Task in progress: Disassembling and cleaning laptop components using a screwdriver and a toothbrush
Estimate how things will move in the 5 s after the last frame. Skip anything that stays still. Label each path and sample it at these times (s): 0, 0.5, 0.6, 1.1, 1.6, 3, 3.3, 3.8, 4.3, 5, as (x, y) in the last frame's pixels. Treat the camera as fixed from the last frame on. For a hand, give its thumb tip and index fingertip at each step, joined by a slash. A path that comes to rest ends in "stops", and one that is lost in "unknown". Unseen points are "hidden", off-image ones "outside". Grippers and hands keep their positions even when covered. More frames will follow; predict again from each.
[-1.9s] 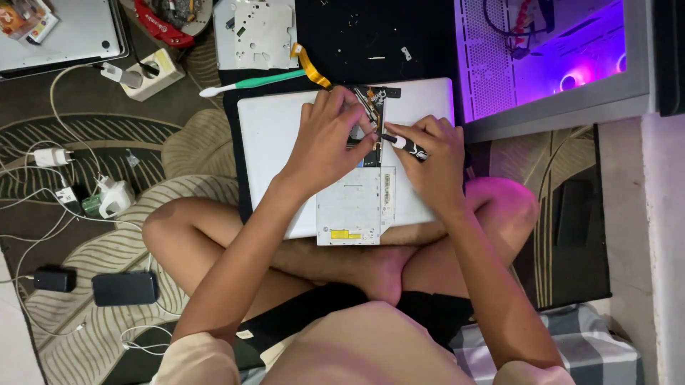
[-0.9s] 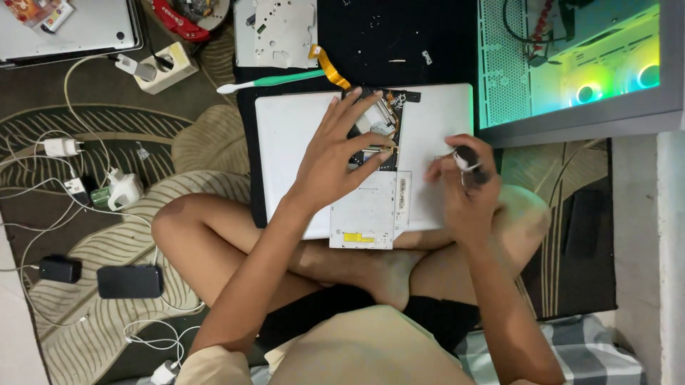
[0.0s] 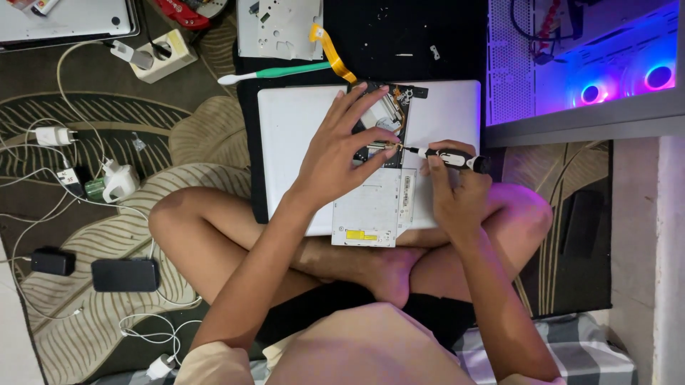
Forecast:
black and white screwdriver: (452, 158) (451, 167) (450, 162) (447, 163) (446, 169) (446, 162) (448, 167) (449, 161) (462, 149) (471, 143)
right hand: (432, 154)/(429, 149) (431, 160)/(427, 157) (431, 157)/(429, 154) (425, 159)/(427, 152) (424, 163)/(426, 156) (425, 157)/(427, 151) (426, 160)/(428, 156) (429, 157)/(429, 151) (457, 148)/(445, 145) (464, 141)/(449, 138)

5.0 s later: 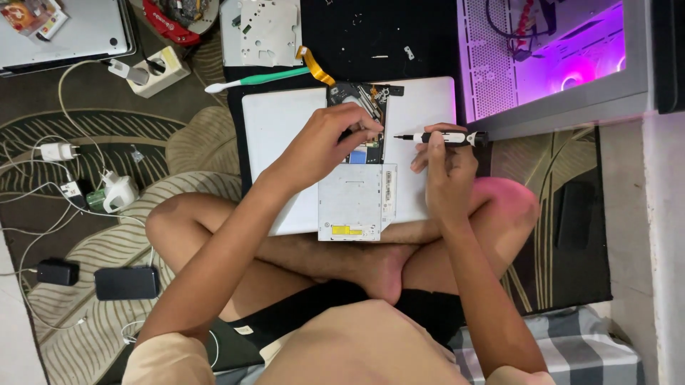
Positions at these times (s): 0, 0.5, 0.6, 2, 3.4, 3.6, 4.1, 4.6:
black and white screwdriver: (445, 137) (442, 137) (441, 138) (438, 137) (432, 151) stops
left hand: (371, 137)/(375, 139) (372, 136)/(383, 114) (373, 136)/(382, 113) (378, 134)/(386, 116) (373, 155)/(380, 137) (374, 156)/(381, 139) (374, 155)/(378, 144) (374, 155)/(379, 146)
right hand: (439, 135)/(425, 133) (431, 137)/(420, 137) (431, 136)/(420, 136) (429, 134)/(417, 135) (420, 149)/(412, 143) stops

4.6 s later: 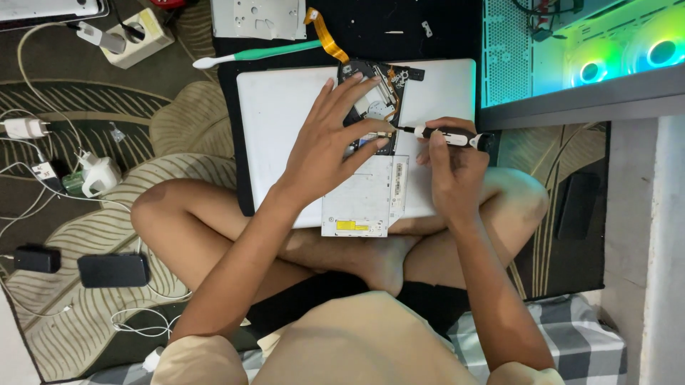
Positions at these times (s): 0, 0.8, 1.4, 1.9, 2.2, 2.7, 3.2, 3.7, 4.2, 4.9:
right hand: (439, 133)/(428, 129) (432, 139)/(431, 127) (436, 141)/(435, 129) (428, 143)/(425, 134) (432, 142)/(429, 131) (429, 141)/(427, 131) (427, 140)/(426, 130) (438, 138)/(436, 127) stops

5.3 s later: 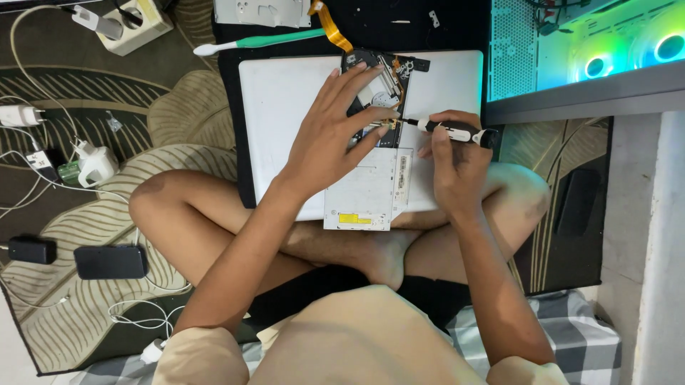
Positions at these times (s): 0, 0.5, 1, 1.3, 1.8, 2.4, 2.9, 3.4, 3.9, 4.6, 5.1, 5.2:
black and white screwdriver: (455, 130) (454, 131) (447, 140) (437, 140) (443, 108) (451, 139) (448, 141) (450, 142) (501, 33) outside stops
left hand: (385, 129)/(392, 115) (385, 130)/(394, 117) (386, 129)/(393, 116) (385, 130)/(393, 117) (384, 130)/(390, 117) (385, 130)/(394, 118) (385, 129)/(394, 116) (386, 128)/(388, 110) (354, 85)/(350, 84) (358, 82)/(354, 80) stops
right hand: (438, 132)/(437, 118) (438, 131)/(436, 119) (429, 141)/(431, 127) (419, 141)/(424, 127) (421, 117)/(427, 107) (434, 140)/(426, 135) (426, 140)/(428, 129) (432, 139)/(429, 131) (478, 35)/(495, 5) outside outside outside

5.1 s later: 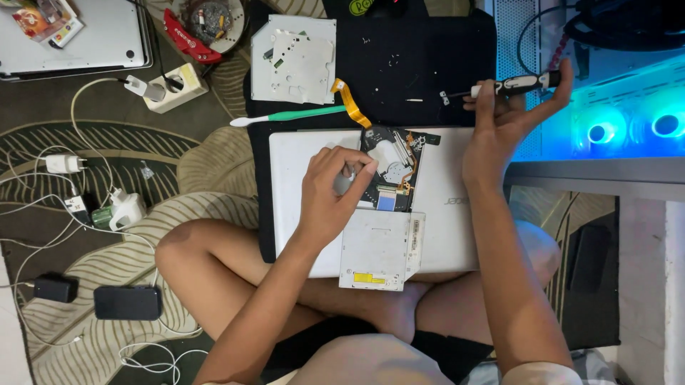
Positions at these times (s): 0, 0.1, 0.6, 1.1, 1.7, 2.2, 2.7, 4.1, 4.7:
black and white screwdriver: (513, 86) (513, 85) (507, 84) (496, 62) (460, 169) (455, 167) (456, 170) (450, 188) (439, 194)
left hand: (375, 168)/(372, 168) (375, 168)/(372, 168) (374, 168)/(371, 168) (373, 171)/(369, 171) (397, 202)/(399, 185) (398, 196)/(398, 193) (398, 198)/(395, 193) (400, 196)/(410, 189) (399, 197)/(408, 191)
right hand: (484, 87)/(564, 68) (486, 84)/(565, 67) (479, 84)/(560, 66) (468, 72)/(532, 38) (453, 175)/(504, 144) (445, 175)/(495, 143) (437, 177)/(497, 148) (439, 201)/(491, 185) (421, 200)/(466, 185)

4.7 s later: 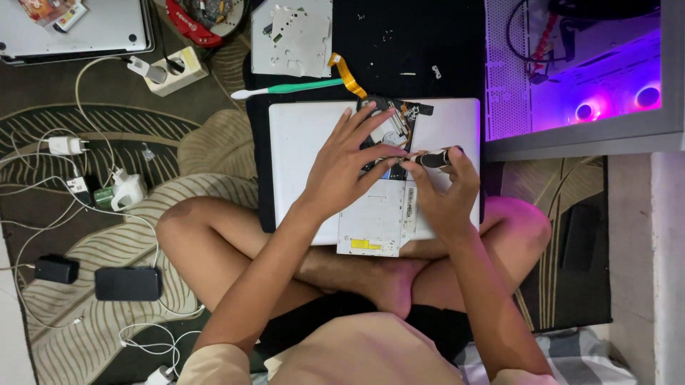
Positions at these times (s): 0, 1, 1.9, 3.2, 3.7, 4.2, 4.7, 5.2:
black and white screwdriver: (433, 158) (431, 164) (429, 160) (439, 153) (428, 162) (428, 164) (444, 151) (467, 133)
left hand: (395, 160)/(404, 153) (395, 161)/(402, 155) (396, 161)/(404, 156) (386, 151)/(398, 141) (388, 150)/(396, 144) (386, 150)/(394, 144) (384, 147)/(392, 142) (372, 154)/(387, 130)
right hand: (417, 167)/(459, 146) (415, 168)/(452, 150) (416, 167)/(449, 147) (428, 164)/(476, 139) (420, 168)/(447, 146) (418, 169)/(445, 152) (427, 156)/(478, 131) (451, 138)/(510, 106)

